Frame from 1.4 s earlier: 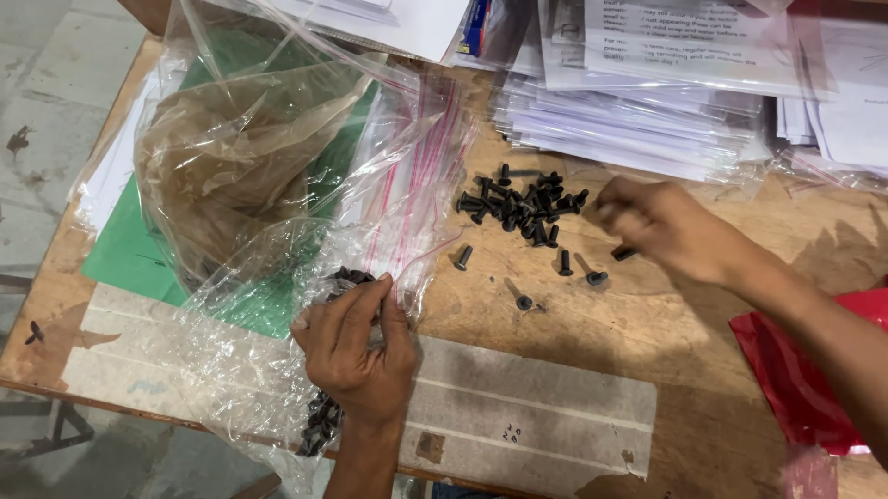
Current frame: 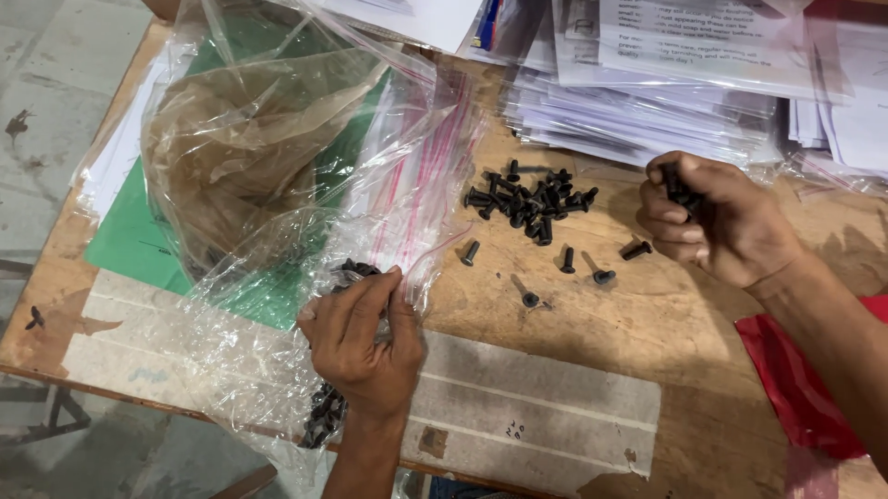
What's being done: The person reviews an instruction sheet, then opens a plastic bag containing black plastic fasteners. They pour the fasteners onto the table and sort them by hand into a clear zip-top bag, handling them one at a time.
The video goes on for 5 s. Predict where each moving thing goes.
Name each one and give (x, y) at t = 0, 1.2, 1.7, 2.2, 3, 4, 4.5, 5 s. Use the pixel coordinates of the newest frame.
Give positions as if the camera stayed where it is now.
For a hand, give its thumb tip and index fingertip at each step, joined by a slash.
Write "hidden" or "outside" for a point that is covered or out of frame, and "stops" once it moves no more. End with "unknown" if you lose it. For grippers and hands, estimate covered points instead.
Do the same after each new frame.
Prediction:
clear plastic bag with black fasteners: (289, 347) (290, 345) (294, 339) (307, 342) (314, 337) (298, 345) stops
handful of black fasteners: (681, 191) hidden (737, 217) (670, 241) hidden hidden hidden hidden
left hand: (398, 284)/(393, 271) (399, 284)/(395, 272) (402, 288)/(395, 275) (439, 303)/(449, 294) (470, 327)/(477, 309) (428, 294)/(428, 280) stops
right hand: (671, 174)/(650, 190) (577, 230)/(577, 217) (738, 202)/(718, 216) (660, 205)/(631, 217) (400, 252)/(354, 234) (603, 181)/(592, 163) (522, 231)/(529, 211) (576, 162)/(575, 177)

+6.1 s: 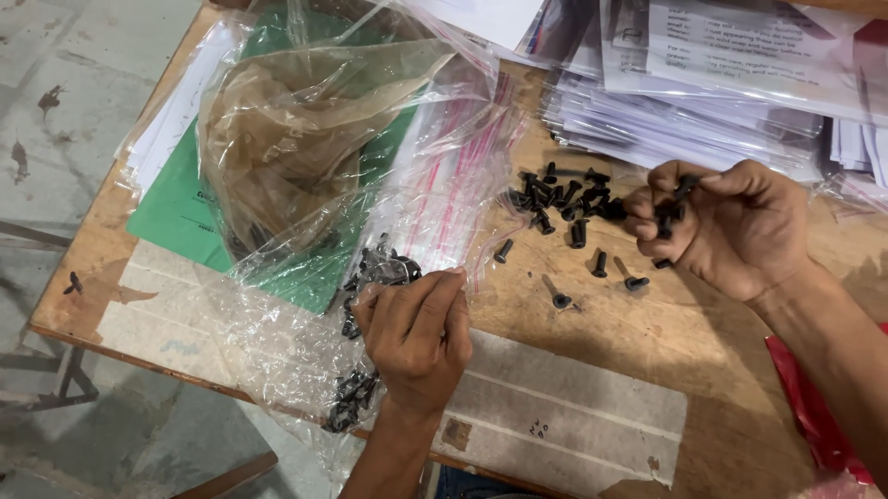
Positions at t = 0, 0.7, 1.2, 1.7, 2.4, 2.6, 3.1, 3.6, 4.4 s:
clear plastic bag with black fasteners: (330, 330) (329, 331) (328, 331) (327, 330) (329, 327) (328, 329) (326, 337) (337, 329) (360, 318)
handful of black fasteners: (672, 208) (671, 188) (670, 175) hidden hidden hidden hidden hidden hidden
left hand: (457, 285)/(457, 273) (453, 285)/(454, 272) (453, 284)/(454, 270) (453, 283)/(451, 271) (452, 285)/(452, 270) (452, 285)/(450, 270) (454, 286)/(452, 274) (475, 297)/(477, 286) (532, 321)/(532, 312)
right hand: (687, 182)/(672, 190) (536, 232)/(548, 224) (682, 135)/(669, 157) (567, 196)/(541, 197) (540, 213)/(557, 191) (569, 175)/(570, 186) (594, 199)/(590, 216) (565, 231)/(570, 221) (441, 249)/(407, 217)

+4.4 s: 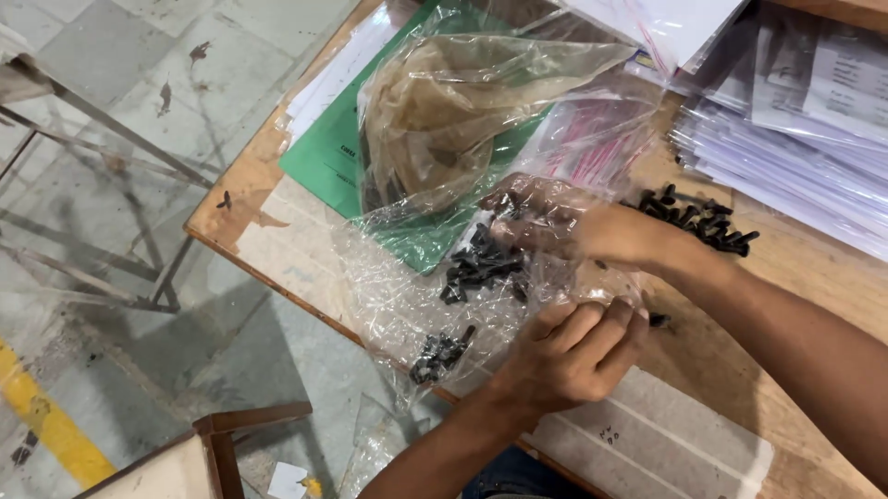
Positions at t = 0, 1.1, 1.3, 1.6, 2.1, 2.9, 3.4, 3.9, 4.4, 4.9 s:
clear plastic bag with black fasteners: (458, 291) (432, 294) stops
left hand: (630, 326)/(633, 317) (546, 274)/(552, 264) (547, 275)/(554, 264) stops
right hand: (539, 243)/(510, 207) (698, 207)/(701, 209) (692, 210)/(684, 204) (699, 214)/(667, 203) (644, 220)/(642, 213) (650, 211)/(651, 196) (664, 218)/(657, 196) (687, 205)/(673, 188) (696, 207)/(617, 188) (632, 213)/(621, 202)

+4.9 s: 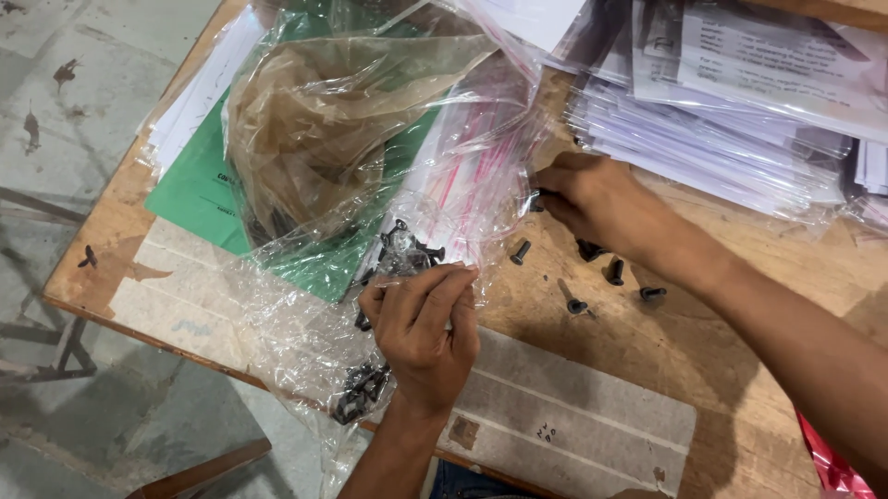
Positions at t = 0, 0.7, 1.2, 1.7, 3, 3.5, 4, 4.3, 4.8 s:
handful of black fasteners: hidden hidden hidden hidden (729, 176) hidden hidden hidden (705, 201)
right hand: (549, 201)/(538, 192) (554, 223)/(549, 212) (569, 205)/(539, 187) (575, 206)/(564, 200) (722, 135)/(704, 162) (616, 215)/(605, 215) (642, 205)/(634, 219) (576, 248)/(560, 237) (715, 172)/(696, 194)

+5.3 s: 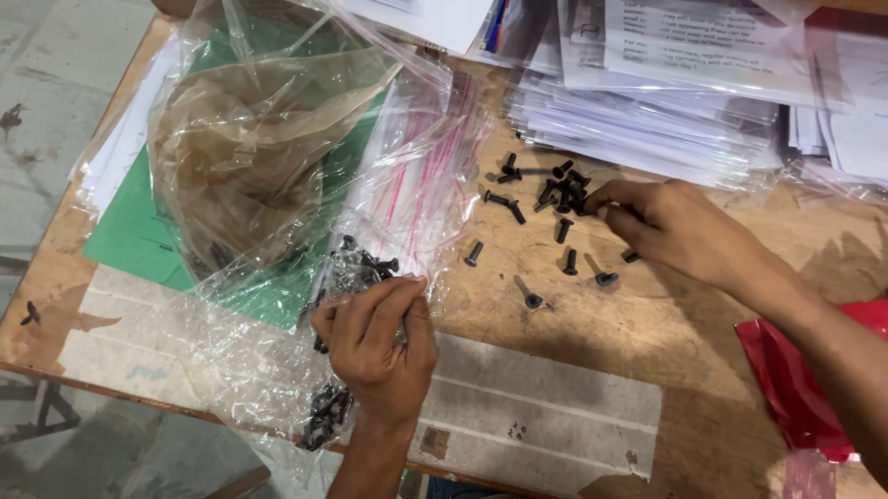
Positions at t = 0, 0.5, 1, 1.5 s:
black fastener: (606, 279) (606, 279) (585, 298) hidden
right hand: (597, 219)/(590, 215) (590, 256)/(577, 248) (597, 293)/(589, 278) (548, 314)/(545, 299)

